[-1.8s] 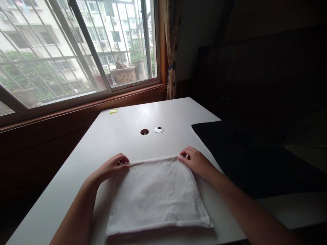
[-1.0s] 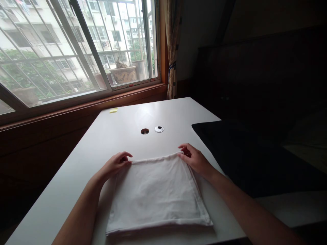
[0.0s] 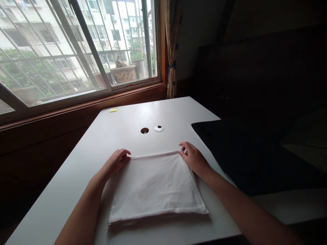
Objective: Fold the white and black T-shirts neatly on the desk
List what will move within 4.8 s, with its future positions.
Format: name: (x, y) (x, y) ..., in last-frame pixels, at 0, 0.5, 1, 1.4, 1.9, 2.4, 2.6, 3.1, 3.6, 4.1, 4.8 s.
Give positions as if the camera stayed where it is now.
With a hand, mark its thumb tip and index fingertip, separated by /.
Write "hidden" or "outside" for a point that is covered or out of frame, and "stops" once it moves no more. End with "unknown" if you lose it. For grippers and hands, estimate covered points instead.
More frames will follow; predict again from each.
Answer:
white T-shirt: (156, 184) (156, 183) (155, 181) (145, 172) (135, 170) (138, 173) (138, 174) (139, 174) (140, 176) stops
left hand: (128, 157)/(130, 156) (152, 172)/(159, 160) (151, 170)/(156, 157) (139, 159)/(141, 149) (146, 166)/(152, 154) (164, 182)/(168, 165) (168, 186)/(172, 169) (165, 177)/(171, 165) (157, 171)/(161, 159) (137, 158)/(138, 148) (153, 169)/(157, 157)
right hand: (181, 151)/(179, 147) (166, 170)/(157, 162) (177, 157)/(172, 148) (177, 158)/(169, 154) (166, 173)/(159, 170) (178, 154)/(175, 156) (178, 152)/(176, 155) (183, 148)/(179, 151) (171, 164)/(167, 166) (173, 162)/(169, 165) (173, 161)/(171, 165)

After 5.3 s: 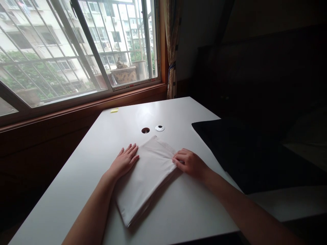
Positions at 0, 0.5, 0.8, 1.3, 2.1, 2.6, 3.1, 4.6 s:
white T-shirt: (143, 176) (144, 176) (149, 174) (150, 174) (150, 174) (150, 174) (151, 173) (160, 180)
left hand: (139, 156)/(139, 147) (123, 152)/(123, 147) (135, 153)/(138, 146) (153, 168)/(155, 154) (153, 168)/(156, 154) (152, 167)/(153, 152) (153, 168)/(156, 155) (158, 181)/(166, 165)
right hand: (174, 159)/(173, 163) (175, 158)/(175, 164) (178, 154)/(178, 159) (168, 171)/(162, 158) (173, 159)/(169, 149) (163, 167)/(156, 157) (173, 151)/(170, 143) (182, 148)/(178, 142)

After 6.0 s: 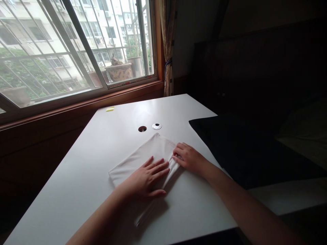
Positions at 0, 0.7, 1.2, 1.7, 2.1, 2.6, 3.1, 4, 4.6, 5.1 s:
white T-shirt: (146, 171) (142, 161) (141, 158) (140, 157) (140, 156) (142, 158) (143, 158) (147, 160) (148, 161) (150, 162)
left hand: (166, 198)/(174, 170) (153, 182)/(170, 171) (151, 179)/(163, 180) (157, 185)/(165, 185) (155, 182)/(164, 180) (142, 160)/(144, 150) (142, 160)/(145, 150) (146, 166)/(151, 154) (139, 157)/(139, 147) (116, 148)/(118, 145)
right hand: (174, 156)/(175, 157) (181, 147)/(175, 146) (170, 161)/(163, 152) (162, 165)/(156, 155) (173, 151)/(171, 143) (163, 177)/(153, 170) (165, 167)/(159, 164) (167, 162)/(168, 166) (168, 162)/(174, 168) (171, 162)/(176, 168)

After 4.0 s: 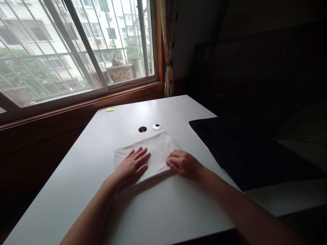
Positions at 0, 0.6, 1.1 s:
left hand: (147, 166)/(151, 154) (140, 158)/(140, 147) (116, 148)/(118, 146)
right hand: (168, 163)/(168, 167) (169, 163)/(174, 169) (171, 163)/(177, 169)

